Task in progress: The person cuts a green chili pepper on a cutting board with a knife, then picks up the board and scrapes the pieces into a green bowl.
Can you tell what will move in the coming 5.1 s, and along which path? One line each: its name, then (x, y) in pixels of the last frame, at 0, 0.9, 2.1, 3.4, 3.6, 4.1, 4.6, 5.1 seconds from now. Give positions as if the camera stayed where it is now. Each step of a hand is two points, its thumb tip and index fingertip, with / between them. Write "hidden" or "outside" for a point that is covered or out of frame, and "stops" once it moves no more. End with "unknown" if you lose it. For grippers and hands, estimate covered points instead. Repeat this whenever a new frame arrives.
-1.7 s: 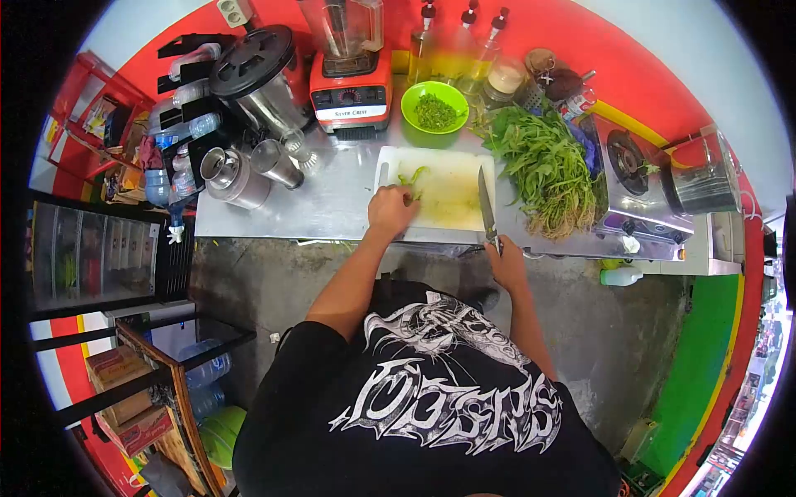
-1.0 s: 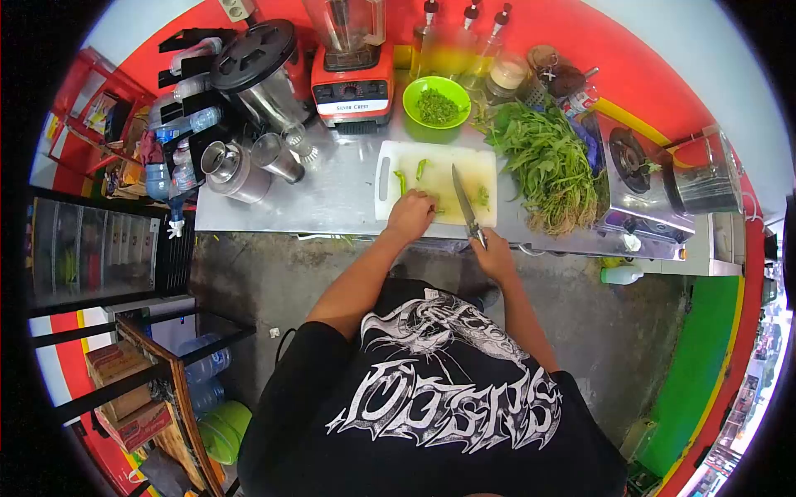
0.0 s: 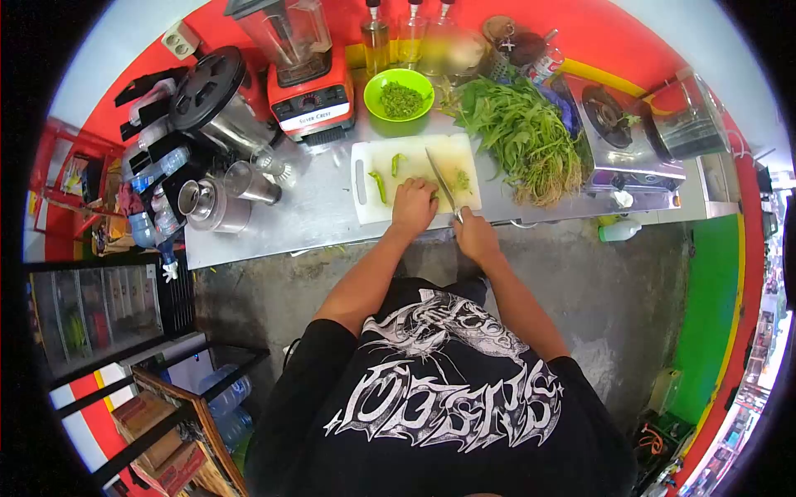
kitchen knife: (444, 186) (440, 190) (432, 186) (426, 179) (426, 179) (422, 175) (422, 177) (422, 184)
left hand: (435, 198)/(436, 186) (430, 196)/(431, 193) (426, 195)/(427, 193) (423, 199)/(422, 197) (420, 196)/(422, 196) stops
right hand: (455, 219)/(466, 214) (456, 222)/(463, 218) (442, 220)/(455, 216) (445, 217)/(449, 211) (445, 219)/(449, 210) (440, 212)/(446, 205) (442, 221)/(446, 208) (437, 227)/(444, 216)

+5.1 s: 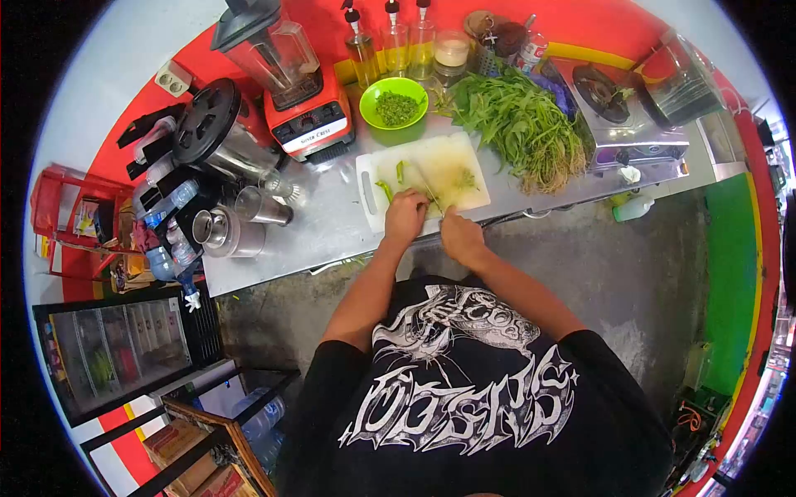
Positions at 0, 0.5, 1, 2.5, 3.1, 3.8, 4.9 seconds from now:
kitchen knife: (428, 186) (427, 190) (427, 188) (422, 189) (447, 182) (438, 183) (433, 187)
right hand: (449, 227)/(455, 216) (444, 222)/(452, 215) (447, 219)/(453, 213) (440, 225)/(449, 213) (458, 214)/(467, 208) (460, 214)/(465, 209) (460, 226)/(461, 211)

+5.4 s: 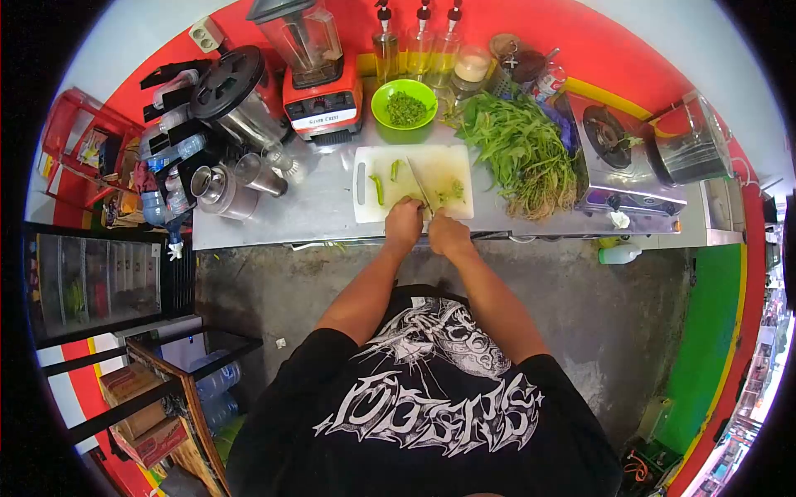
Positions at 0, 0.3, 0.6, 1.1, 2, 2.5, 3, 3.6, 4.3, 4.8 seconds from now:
kitchen knife: (422, 189) (421, 189) (419, 189) (419, 190) (418, 195) (452, 193) (460, 190) (434, 202) (445, 191) (434, 188)
long green chili pepper: (378, 188) (378, 188) (378, 188) (378, 188) (378, 188) (377, 187) (381, 186) (382, 193) (408, 201) (408, 202)
left hand: (419, 206)/(421, 205) (416, 205)/(419, 204) (418, 207)/(417, 203) (418, 206)/(418, 203) (369, 198)/(370, 188) (375, 188)/(371, 168) (380, 198)/(378, 189) (374, 200)/(376, 188) (383, 208)/(395, 195) (394, 201)/(366, 174)
right hand: (437, 230)/(443, 215) (436, 233)/(443, 216) (438, 238)/(443, 220) (434, 229)/(439, 214) (422, 228)/(434, 221) (447, 225)/(459, 224) (455, 222)/(462, 224) (447, 227)/(453, 222) (457, 218)/(462, 215) (441, 220)/(451, 217)

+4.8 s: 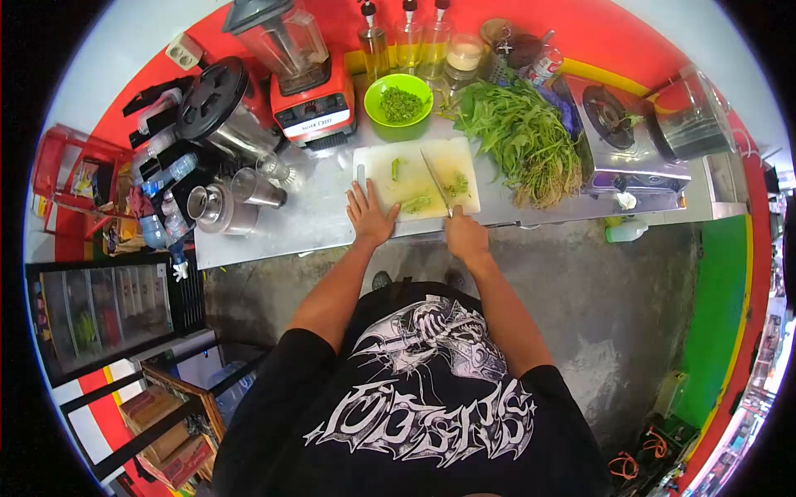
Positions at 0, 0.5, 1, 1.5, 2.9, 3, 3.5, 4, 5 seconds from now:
kitchen knife: (438, 185) (435, 180) (434, 178) (434, 182) (425, 179) stops

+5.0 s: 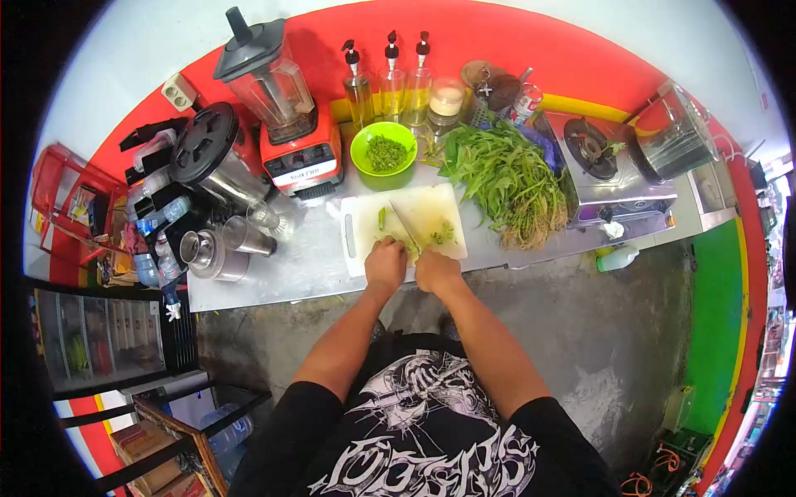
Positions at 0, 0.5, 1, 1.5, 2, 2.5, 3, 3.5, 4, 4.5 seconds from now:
kitchen knife: (408, 231) (412, 234) (411, 236) (412, 243) (407, 238) (404, 232) (403, 234) (424, 228) (412, 233) (409, 231)
right hand: (424, 267)/(430, 256) (429, 270)/(438, 262) (426, 273)/(435, 264) (424, 284)/(433, 270) (419, 276)/(424, 266) (416, 269)/(420, 263) (415, 277)/(419, 266) (429, 263)/(439, 259) (418, 266)/(428, 262) (419, 270)/(427, 264)

